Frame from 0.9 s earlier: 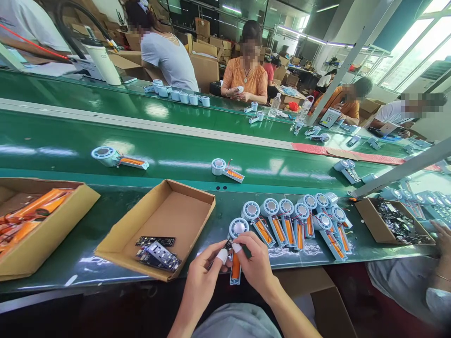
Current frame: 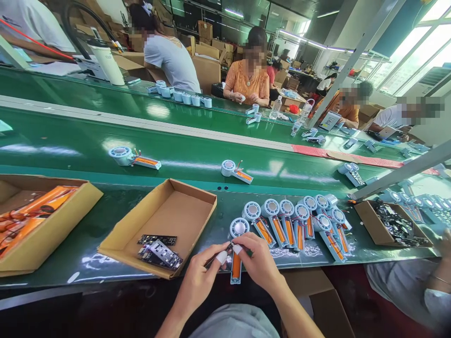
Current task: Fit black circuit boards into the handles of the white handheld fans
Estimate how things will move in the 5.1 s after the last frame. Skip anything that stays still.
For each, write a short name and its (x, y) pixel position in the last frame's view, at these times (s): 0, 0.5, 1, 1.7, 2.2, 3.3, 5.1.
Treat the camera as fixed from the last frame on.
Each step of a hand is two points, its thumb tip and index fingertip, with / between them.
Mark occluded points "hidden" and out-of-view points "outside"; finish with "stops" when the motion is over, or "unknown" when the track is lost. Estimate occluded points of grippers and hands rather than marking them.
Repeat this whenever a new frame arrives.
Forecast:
black circuit board: (219, 254) (215, 256) (220, 256) (221, 253) (219, 252) (218, 260) (252, 267)
left hand: (224, 253)/(232, 246) (221, 255)/(227, 245) (212, 261)/(230, 245) (215, 257)/(226, 243) (216, 256)/(224, 247) (222, 257)/(231, 249) unknown
right hand: (237, 247)/(228, 247) (241, 247)/(231, 242) (237, 245)/(232, 247) (236, 247)/(230, 251) (244, 245)/(232, 245) (239, 245)/(231, 245) (253, 243)/(252, 241)

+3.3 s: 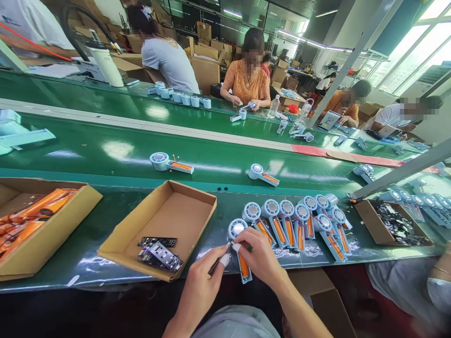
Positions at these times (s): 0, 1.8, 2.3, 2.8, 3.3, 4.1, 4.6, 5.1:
white handheld fan with orange battery: (240, 246) hidden (230, 243) (232, 247) (235, 243) (235, 236) (234, 235) (231, 228)
black circuit board: (218, 261) (255, 270) (254, 244) (250, 270) (251, 258) (240, 247) (238, 247) (232, 243)
right hand: (239, 246)/(231, 246) (253, 244)/(252, 242) (250, 246)/(248, 240) (236, 255)/(243, 275) (246, 252)/(243, 259) (243, 259)/(240, 231) (239, 266)/(235, 233) (238, 252)/(237, 225)

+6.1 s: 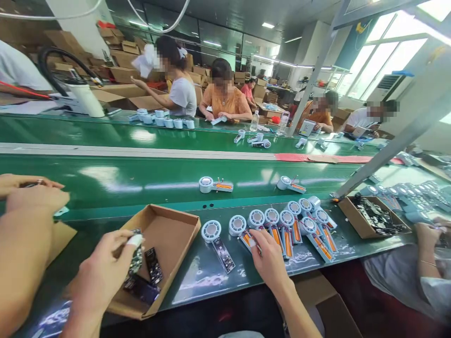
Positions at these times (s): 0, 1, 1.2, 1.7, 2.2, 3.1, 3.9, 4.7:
white handheld fan with orange battery: (244, 235) (240, 247) (242, 248) (240, 249) (238, 249) (236, 250) (232, 255) (231, 255)
black circuit board: (133, 258) (217, 257) (214, 260) (217, 259) (221, 263) (226, 259) (220, 257) (220, 258)
left hand: (140, 238)/(136, 236) (227, 264)/(221, 276) (211, 274)/(209, 263) (223, 256)/(224, 257) (225, 262)/(232, 261) (222, 263)/(234, 258) (216, 266)/(226, 265) (221, 263)/(223, 250)
right hand: (255, 244)/(245, 234) (246, 252)/(237, 251) (244, 255)/(234, 254) (241, 255)/(233, 256) (238, 255)/(231, 254) (238, 254)/(229, 252) (236, 257)/(228, 258) (232, 256)/(228, 259)

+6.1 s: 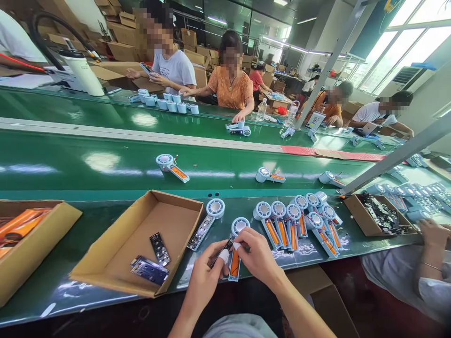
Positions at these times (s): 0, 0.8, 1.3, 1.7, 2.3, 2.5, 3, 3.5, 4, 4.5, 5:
black circuit board: (221, 253) (221, 253) (216, 254) (221, 253) (219, 258) (220, 257) (218, 260) (218, 263) (218, 260) (247, 272) (252, 271)
left hand: (225, 255)/(229, 244) (226, 253)/(233, 246) (218, 255)/(223, 239) (218, 259)/(234, 246) (219, 259)/(223, 245) (220, 260)/(227, 253) (222, 260)/(227, 253) (221, 263)/(228, 252) (220, 257)/(228, 252) (227, 255)/(232, 248) (237, 253)/(237, 243)
right hand: (240, 245)/(234, 248) (238, 246)/(229, 246) (253, 250)/(239, 251) (244, 249)/(238, 254) (234, 250)/(234, 251) (238, 253)/(230, 253) (234, 253)/(228, 255) (236, 250)/(229, 253) (232, 250)/(226, 253) (238, 252)/(236, 248) (244, 254)/(242, 248)

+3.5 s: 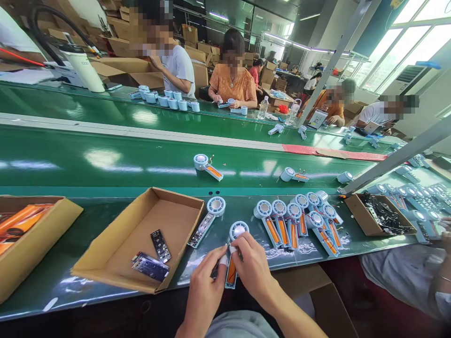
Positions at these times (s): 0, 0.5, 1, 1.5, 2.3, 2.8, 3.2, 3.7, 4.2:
white handheld fan with orange battery: (235, 250) (235, 248) (238, 248) (235, 247) (233, 248) (233, 248) (234, 246) (232, 243) (234, 238)
black circuit board: (219, 261) (219, 259) (246, 271) (252, 268) (246, 265) (246, 259) (245, 261) (241, 253) (235, 255)
left hand: (222, 261)/(229, 249) (221, 255)/(229, 250) (228, 252)/(233, 246) (238, 251)/(237, 241) (230, 250)/(232, 245) (225, 245)/(233, 238) (234, 248)/(234, 239) (228, 246)/(229, 236) (231, 242)/(233, 236)
right hand: (237, 248)/(229, 250) (232, 248)/(226, 251) (239, 250)/(237, 246) (245, 252)/(243, 246) (245, 267)/(245, 270) (240, 248)/(245, 271) (241, 245)/(242, 268) (239, 259)/(237, 243) (239, 273)/(233, 239)

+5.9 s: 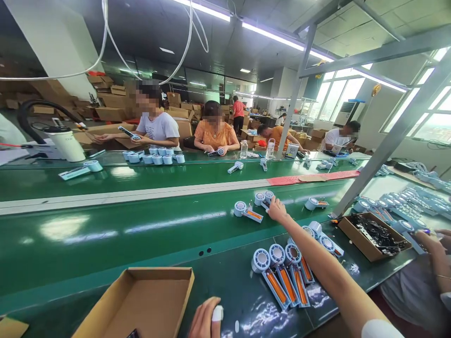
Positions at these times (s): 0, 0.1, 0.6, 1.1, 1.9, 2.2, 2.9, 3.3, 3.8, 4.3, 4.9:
white handheld fan with orange battery: (264, 202) (282, 213) stops
black circuit board: (268, 207) (269, 209) (278, 219) stops
white handheld fan with orange battery: (272, 200) (281, 211) stops
black circuit board: (278, 205) (285, 217) stops
white handheld fan with orange battery: (247, 211) (249, 213) (233, 258) (242, 281) (242, 281) (242, 281) (239, 279) (231, 302) (231, 309) stops
black circuit board: (133, 334) (133, 334) (133, 334) (133, 334) (133, 334) (133, 334) (193, 333) (221, 333) outside (210, 334) (212, 337)
right hand: (263, 211)/(265, 205) (258, 216)/(258, 208) (243, 277)/(237, 278) (282, 289)/(243, 281) (262, 300)/(229, 325) (266, 308)/outside (242, 290)/(234, 291) (241, 304)/(232, 308) (234, 317)/(224, 325) (228, 321)/(221, 329) (224, 322)/(223, 335)

